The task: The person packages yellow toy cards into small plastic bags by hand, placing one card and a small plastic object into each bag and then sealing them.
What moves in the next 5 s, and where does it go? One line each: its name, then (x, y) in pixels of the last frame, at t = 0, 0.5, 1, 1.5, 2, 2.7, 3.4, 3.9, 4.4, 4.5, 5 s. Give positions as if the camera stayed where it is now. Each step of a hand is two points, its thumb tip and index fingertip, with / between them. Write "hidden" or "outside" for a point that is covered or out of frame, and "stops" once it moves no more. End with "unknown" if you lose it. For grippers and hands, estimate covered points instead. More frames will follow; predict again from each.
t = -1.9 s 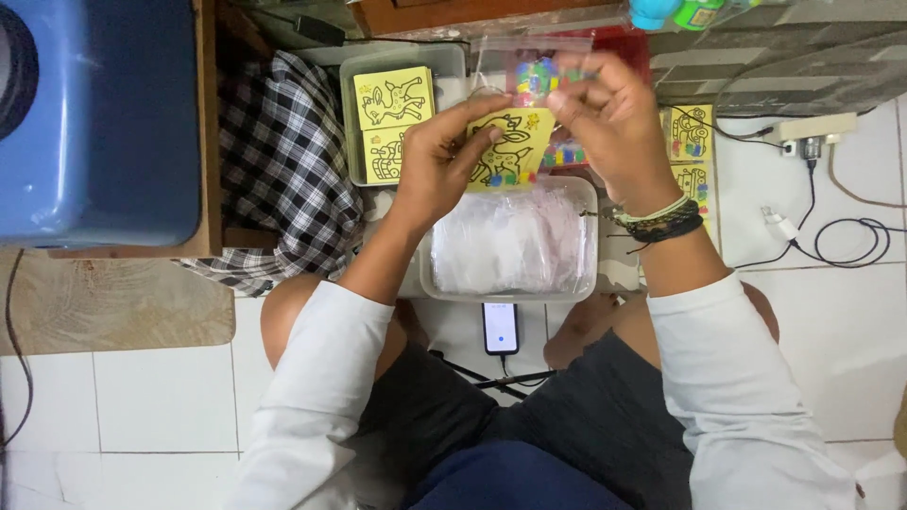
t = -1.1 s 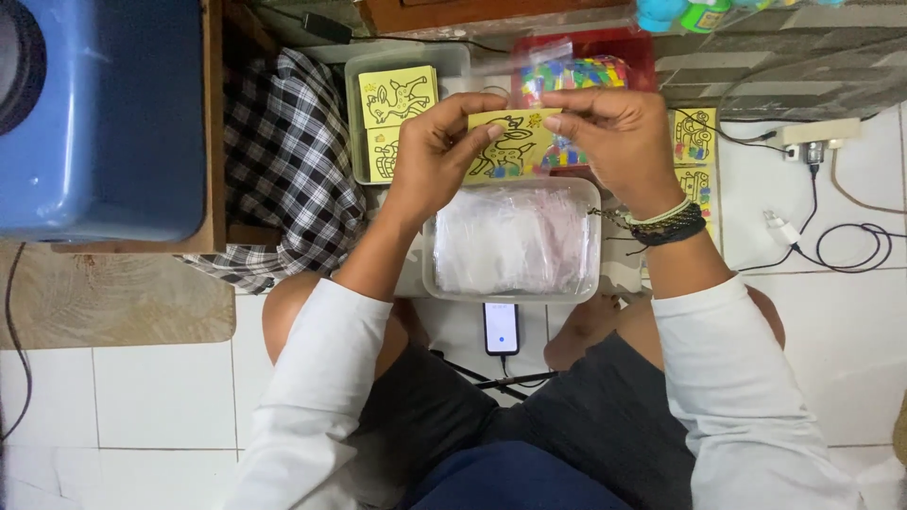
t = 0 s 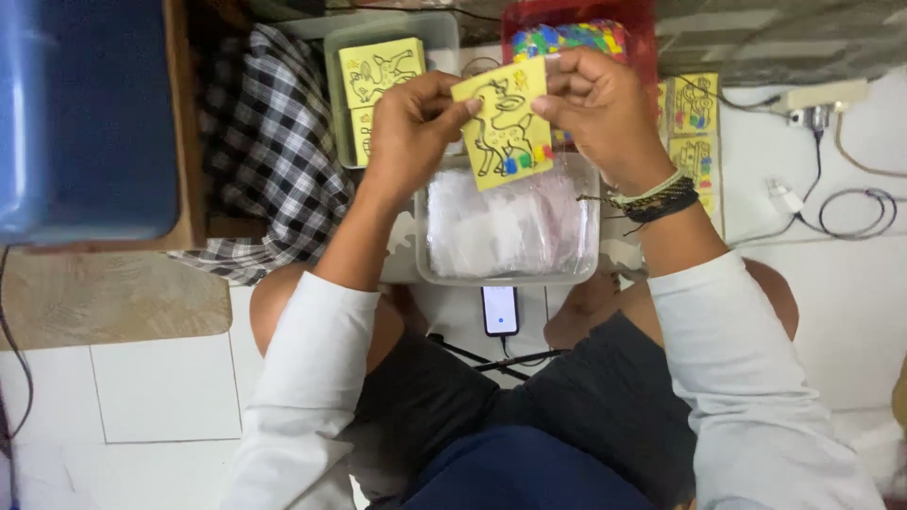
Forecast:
bagged yellow deer card: (505, 123) (764, 97) (688, 181) (668, 203) (669, 185) (664, 200) (664, 200) (664, 200) (664, 200) (664, 200) hidden
small clear plastic bag: hidden hidden hidden hidden hidden hidden hidden hidden hidden (537, 176) (565, 163)
left hand: (472, 108)/(472, 98) (497, 120)/(494, 98) (487, 122)/(489, 103) (481, 133)/(485, 116) (486, 142)/(489, 123) (483, 169)/(485, 152) (515, 199)/(513, 196) (486, 200)/(487, 195) (499, 183)/(502, 182) (498, 180)/(507, 174) (517, 185)/(494, 98)
right hand: (540, 107)/(543, 75) (667, 92)/(671, 86) unknown

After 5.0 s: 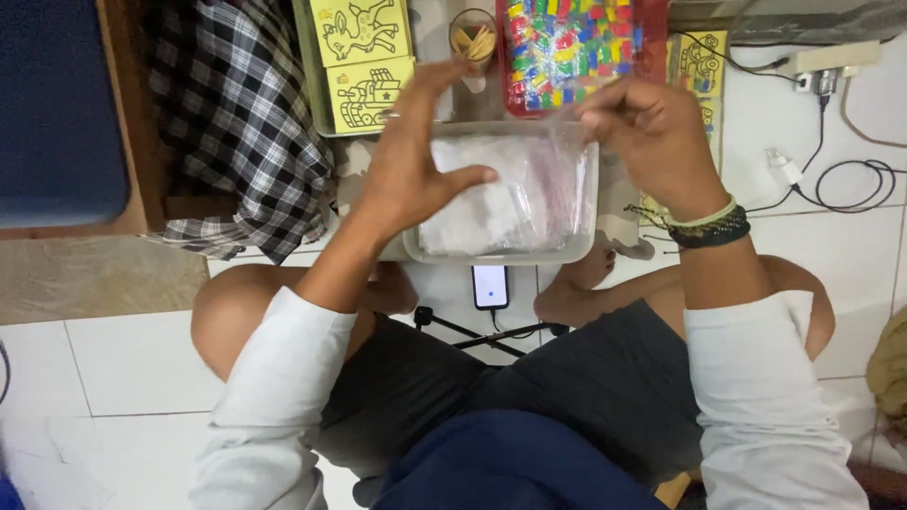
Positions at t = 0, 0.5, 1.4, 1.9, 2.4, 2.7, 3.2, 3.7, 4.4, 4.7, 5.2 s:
yellow tank card: (368, 96) (368, 96) (368, 96) (368, 96) (368, 94) (388, 88) (482, 22) outside (506, 17) (478, 55) (430, 125)
small clear plastic bag: (546, 153) (542, 145) outside outside outside outside outside (454, 97) (432, 117) (430, 125) (434, 115)
left hand: (492, 178)/(462, 79) (516, 169)/(525, 163) (322, 23)/(330, 1) (287, 9)/outside outside outside (303, 8)/outside (430, 93)/(441, 80) (431, 100)/(442, 89) (442, 106)/(447, 103) (451, 92)/(459, 76)
right hand: (587, 125)/(584, 117) (575, 113)/(586, 91) (422, 97)/(421, 79) (392, 84)/(403, 75) (401, 89)/(394, 70) (417, 74)/(414, 39) (521, 4)/outside outside outside (532, 12)/outside (447, 98)/(455, 73)

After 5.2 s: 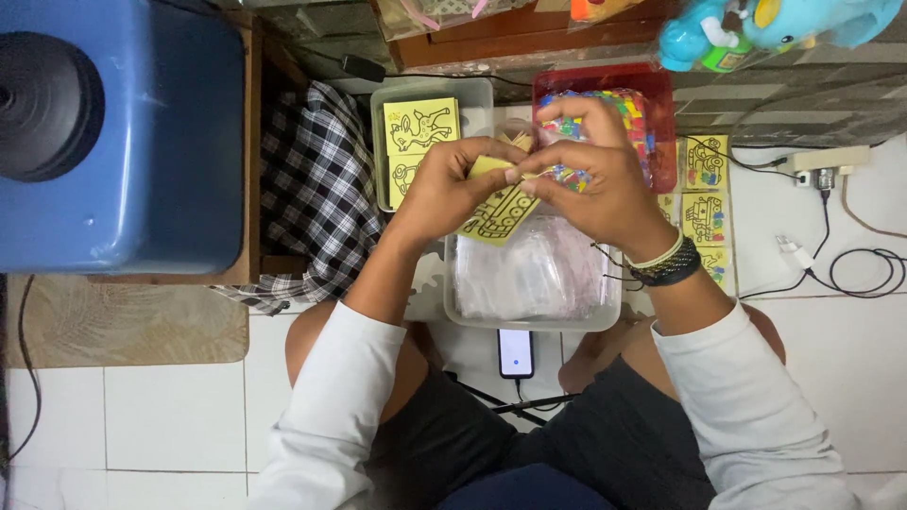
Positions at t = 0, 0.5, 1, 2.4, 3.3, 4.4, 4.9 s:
yellow tank card: (500, 201) (508, 176) (487, 160) (498, 151) (515, 160) (524, 171) (523, 171)
small clear plastic bag: (503, 194) (521, 150) (497, 138) (511, 126) (531, 139) (538, 150) (537, 150)
strip of multicolored packets: hidden hidden hidden (629, 90) (575, 96) (567, 127) (533, 178)
left hand: (517, 178)/(523, 167) (497, 185)/(506, 161) (473, 166)/(475, 153) (487, 158)/(495, 140) (498, 170)/(501, 157) (513, 182)/(517, 172) (511, 178)/(521, 163)
right hand: (518, 182)/(525, 165) (558, 148)/(564, 143) (619, 134)/(607, 123) (644, 85)/(647, 72) (592, 88)/(598, 79) (586, 128)/(565, 96) (570, 136)/(565, 111)

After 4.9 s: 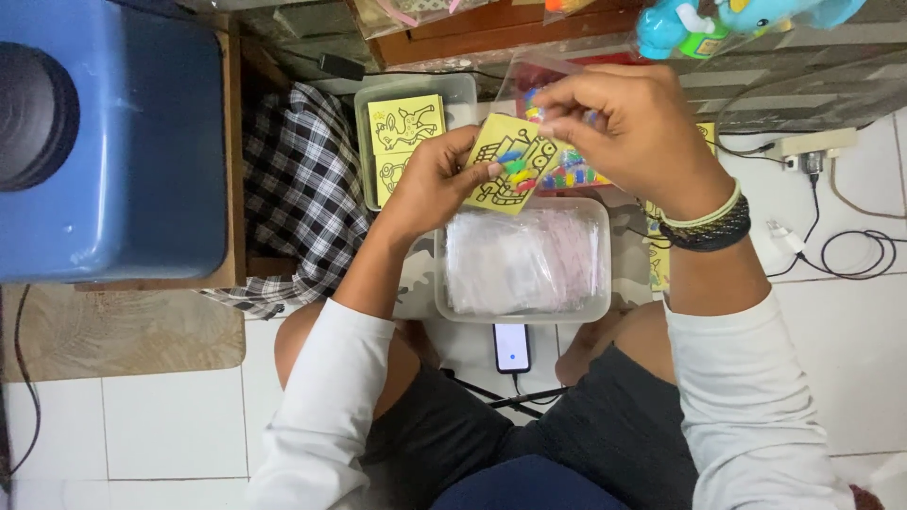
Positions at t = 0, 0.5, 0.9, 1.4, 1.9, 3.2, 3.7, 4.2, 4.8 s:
yellow tank card: (507, 164) (432, 104) (438, 112) (429, 112) (427, 111) (431, 112) (430, 109) (469, 130) (491, 149)
small clear plastic bag: (517, 142) (432, 88) (442, 93) (432, 95) (429, 96) (434, 101) (432, 97) (476, 105) (500, 127)
strip of multicolored packets: (516, 170) (443, 109) (445, 118) (435, 117) (433, 116) (437, 118) (434, 114) (476, 129) (497, 151)
thin wooden stick: hidden hidden hidden hidden hidden hidden (511, 123) (541, 55) (513, 127)
left hand: (495, 171)/(503, 155) (421, 114)/(423, 94) (423, 126)/(423, 94) (413, 124)/(412, 94) (410, 123)/(411, 98) (416, 125)/(418, 100) (413, 120)/(414, 94) (451, 138)/(457, 126) (476, 155)/(483, 138)
right hand: (547, 126)/(541, 101) (525, 132)/(518, 126) (501, 145)/(507, 123) (515, 126)/(514, 119) (515, 119)/(510, 122) (512, 139)/(505, 137) (507, 123)/(510, 120) (578, 44)/(595, 32) (516, 110)/(523, 105)

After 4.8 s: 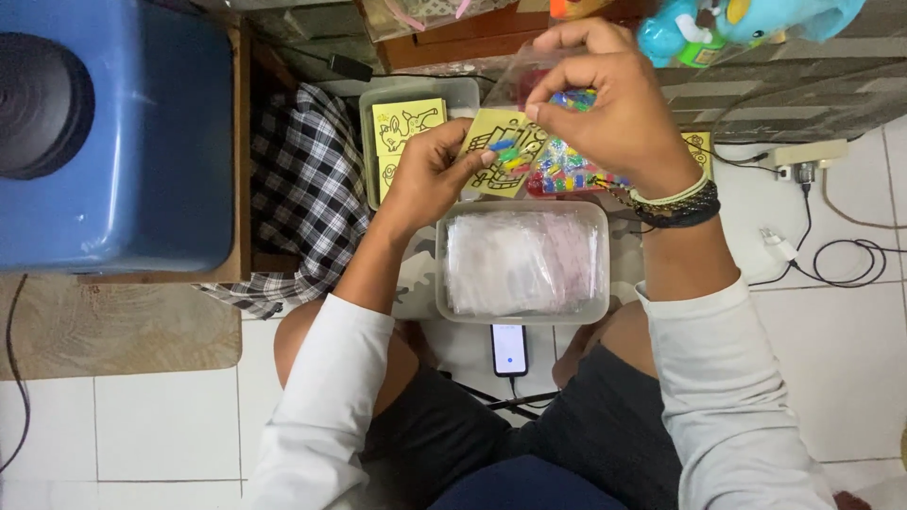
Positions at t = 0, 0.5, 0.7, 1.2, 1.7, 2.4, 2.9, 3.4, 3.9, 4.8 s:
yellow tank card: (505, 152) (489, 146) (487, 169) (504, 162) (530, 176) (537, 168) (520, 172) (522, 175) (529, 165) (793, 183)
small clear plastic bag: (514, 130) (495, 121) (491, 148) (506, 149) (534, 162) (544, 148) (520, 168) (522, 175) (529, 165) (793, 183)
strip of multicolored packets: (510, 154) (498, 154) (507, 182) (518, 176) (543, 191) (544, 184) (531, 185) (536, 189) (543, 188) (806, 193)
left hand: (490, 158)/(496, 141) (481, 153)/(486, 139) (486, 156)/(489, 124) (495, 138)/(500, 136) (505, 131)/(508, 111) (514, 157)/(520, 125) (506, 154)/(511, 130) (499, 153)/(494, 150) (495, 148)/(491, 144) (497, 160)/(496, 149)
right hand: (531, 114)/(539, 109) (534, 118)/(538, 111) (527, 136)/(532, 128) (548, 151)/(561, 108) (565, 130)/(551, 153) (581, 131)/(587, 98) (546, 154)/(548, 133) (555, 150)/(562, 151) (556, 164)/(560, 144) (806, 179)/(809, 182)

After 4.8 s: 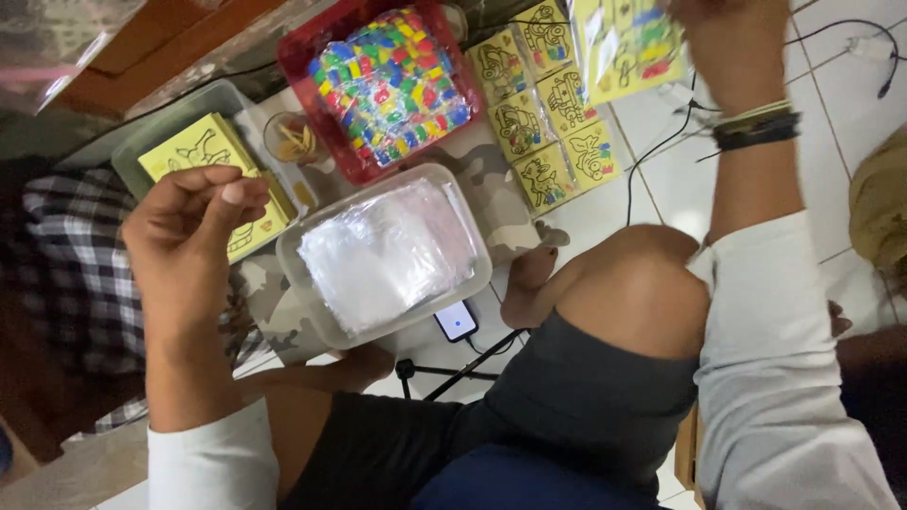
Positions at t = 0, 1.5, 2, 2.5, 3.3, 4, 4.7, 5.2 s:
yellow tank card: (631, 40) (574, 92) stops
small clear plastic bag: (631, 40) (574, 92) stops
strip of multicolored packets: (653, 42) (589, 94) stops
small clear plastic bag: hidden hidden hidden (375, 208) (350, 216) (338, 209) (120, 202) (24, 197)
left hand: (236, 191)/(230, 177) (385, 241)/(380, 225) (370, 237)/(370, 229) (353, 242)/(343, 198) (342, 233)/(351, 229) (336, 229)/(336, 218) (116, 209)/(110, 207) (35, 220)/(22, 215)
right hand: (660, 16)/(661, 20) (556, 4)/outside (399, 179)/(388, 168) (394, 220)/(389, 149) (343, 178)/(318, 129) (352, 216)/(341, 187) (315, 179)/(301, 174) (239, 168)/(232, 154)

